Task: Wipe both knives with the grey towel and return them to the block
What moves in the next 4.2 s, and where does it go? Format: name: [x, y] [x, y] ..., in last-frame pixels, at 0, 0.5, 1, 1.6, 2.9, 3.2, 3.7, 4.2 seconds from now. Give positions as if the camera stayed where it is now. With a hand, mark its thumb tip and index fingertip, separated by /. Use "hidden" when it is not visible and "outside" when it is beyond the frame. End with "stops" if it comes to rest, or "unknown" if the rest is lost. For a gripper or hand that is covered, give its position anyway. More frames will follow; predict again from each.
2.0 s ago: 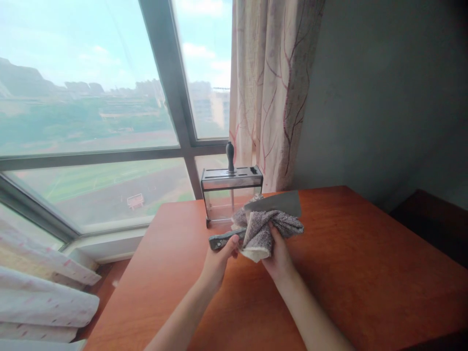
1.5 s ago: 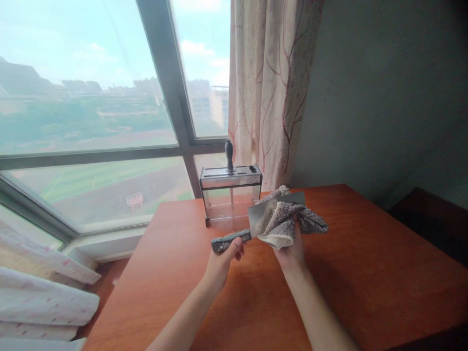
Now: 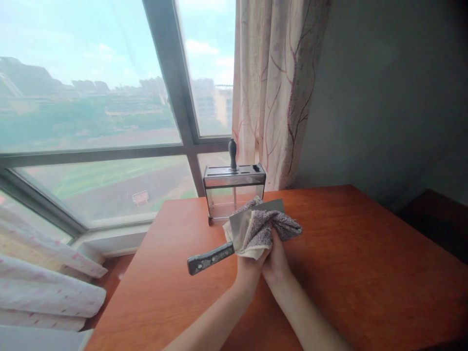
steel cleaver with dark handle: [240, 225] [221, 204] [218, 202] [206, 201] [251, 225] [254, 224] [233, 235] [239, 232]
grey fluffy towel: [260, 228] [244, 218] [237, 224] [222, 227] [230, 234] [231, 235] [182, 220] [197, 227]
left hand: [270, 245]/[254, 228] [240, 226]/[233, 214] [231, 227]/[225, 213] [219, 224]/[219, 219] [218, 223]/[229, 220] [215, 227]/[231, 223] [158, 218]/[173, 204] [188, 225]/[197, 220]
right hand: [267, 224]/[257, 222] [262, 225]/[260, 216] [252, 231]/[255, 215] [256, 235]/[250, 222] [259, 244]/[256, 251] [269, 240]/[265, 241] [258, 245]/[251, 253] unknown

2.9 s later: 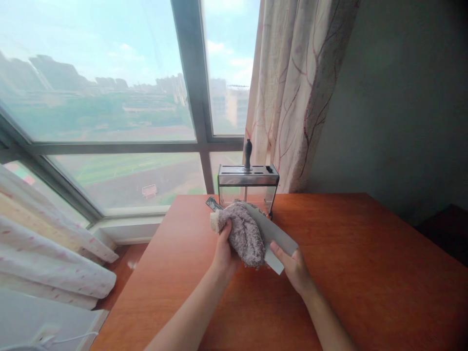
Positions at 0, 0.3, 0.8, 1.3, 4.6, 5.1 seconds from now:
steel cleaver with dark handle: [263, 224] [266, 224] [246, 233] [251, 230] [241, 240] [264, 222]
grey fluffy towel: [242, 232] [242, 232] [197, 214] [211, 222] hidden [213, 230]
left hand: [231, 220]/[241, 218] [227, 223]/[243, 221] [176, 210]/[189, 198] [203, 219]/[211, 215] unknown
right hand: [271, 244]/[267, 251] [282, 241]/[276, 242] [272, 245]/[262, 252] unknown

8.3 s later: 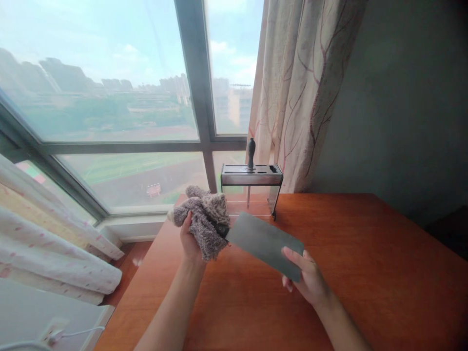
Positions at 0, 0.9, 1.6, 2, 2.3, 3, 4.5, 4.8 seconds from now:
steel cleaver with dark handle: [253, 238] [273, 235] [268, 226] [262, 226] [257, 229] [271, 225] [261, 236] [257, 234]
grey fluffy towel: [205, 219] [212, 219] [220, 221] [224, 228] [203, 218] hidden hidden [206, 229]
left hand: [192, 211]/[203, 204] [208, 212]/[215, 211] [214, 212]/[220, 209] [223, 217]/[224, 213] [202, 210]/[204, 204] unknown
right hand: [285, 248]/[283, 259] [305, 255]/[312, 244] [298, 239]/[296, 245] [292, 241]/[291, 255] [287, 243]/[281, 252] [305, 237]/[299, 238] [293, 239]/[289, 241] [292, 240]/[285, 241]

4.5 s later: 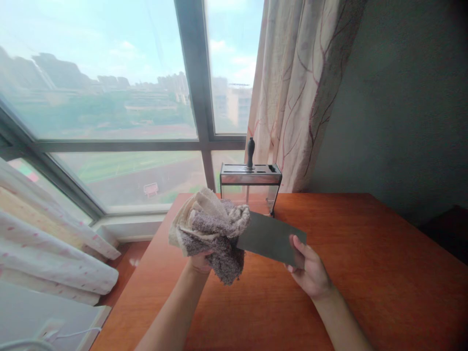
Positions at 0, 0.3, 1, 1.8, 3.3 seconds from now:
steel cleaver with dark handle: [260, 235] [256, 233] [270, 232] [274, 234] [280, 226]
grey fluffy towel: hidden [205, 228] [223, 227] [236, 228] [238, 232]
right hand: [292, 237]/[288, 239] [291, 239]/[284, 239] [307, 231]/[300, 230] [307, 241]/[300, 237] [312, 232]/[308, 230]

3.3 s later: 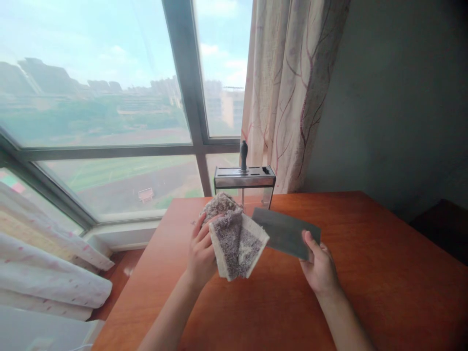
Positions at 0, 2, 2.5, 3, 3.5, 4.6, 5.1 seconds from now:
steel cleaver with dark handle: [275, 229] [261, 237] [256, 237] [244, 250] [249, 237] [248, 236] [252, 235]
grey fluffy towel: [233, 237] [210, 230] [222, 239] [218, 230] [211, 226] [205, 227] [203, 228]
left hand: [226, 244]/[229, 247] [202, 217]/[214, 213] [221, 228]/[226, 226] [216, 222]/[219, 220] [208, 213]/[208, 211] [196, 220]/[205, 213] [183, 219]/[202, 210]
right hand: [307, 233]/[303, 232] [298, 236]/[290, 235] [284, 244]/[271, 247] [261, 272]/[253, 270] [271, 251]/[272, 283] [281, 244]/[282, 268] [287, 245]/[284, 265]

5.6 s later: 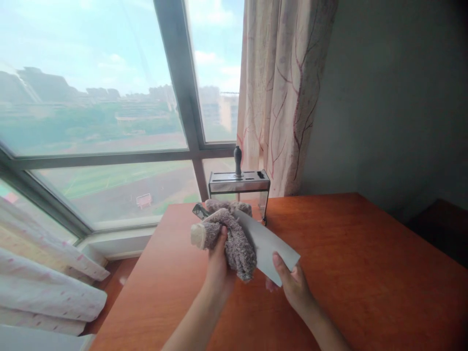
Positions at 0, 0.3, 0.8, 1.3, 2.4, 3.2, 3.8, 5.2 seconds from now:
steel cleaver with dark handle: [257, 237] [258, 223] [252, 242] [256, 229] [244, 243] [253, 235] [235, 212] [222, 148]
grey fluffy towel: [227, 237] [247, 249] [227, 239] [241, 247] [210, 231] [235, 245] [238, 250] [230, 243]
left hand: [229, 229]/[232, 224] [247, 238]/[248, 233] [224, 227]/[230, 226] [240, 234]/[242, 231] [201, 223]/[207, 218] [235, 233]/[235, 229] [244, 240]/[235, 230] [240, 239]/[230, 219]
right hand: [273, 255]/[268, 271] [272, 254]/[268, 267] [264, 258]/[265, 278] [265, 256]/[262, 270] [263, 263]/[260, 277] [266, 259]/[267, 280] [267, 258]/[264, 280] [195, 92]/[203, 82]

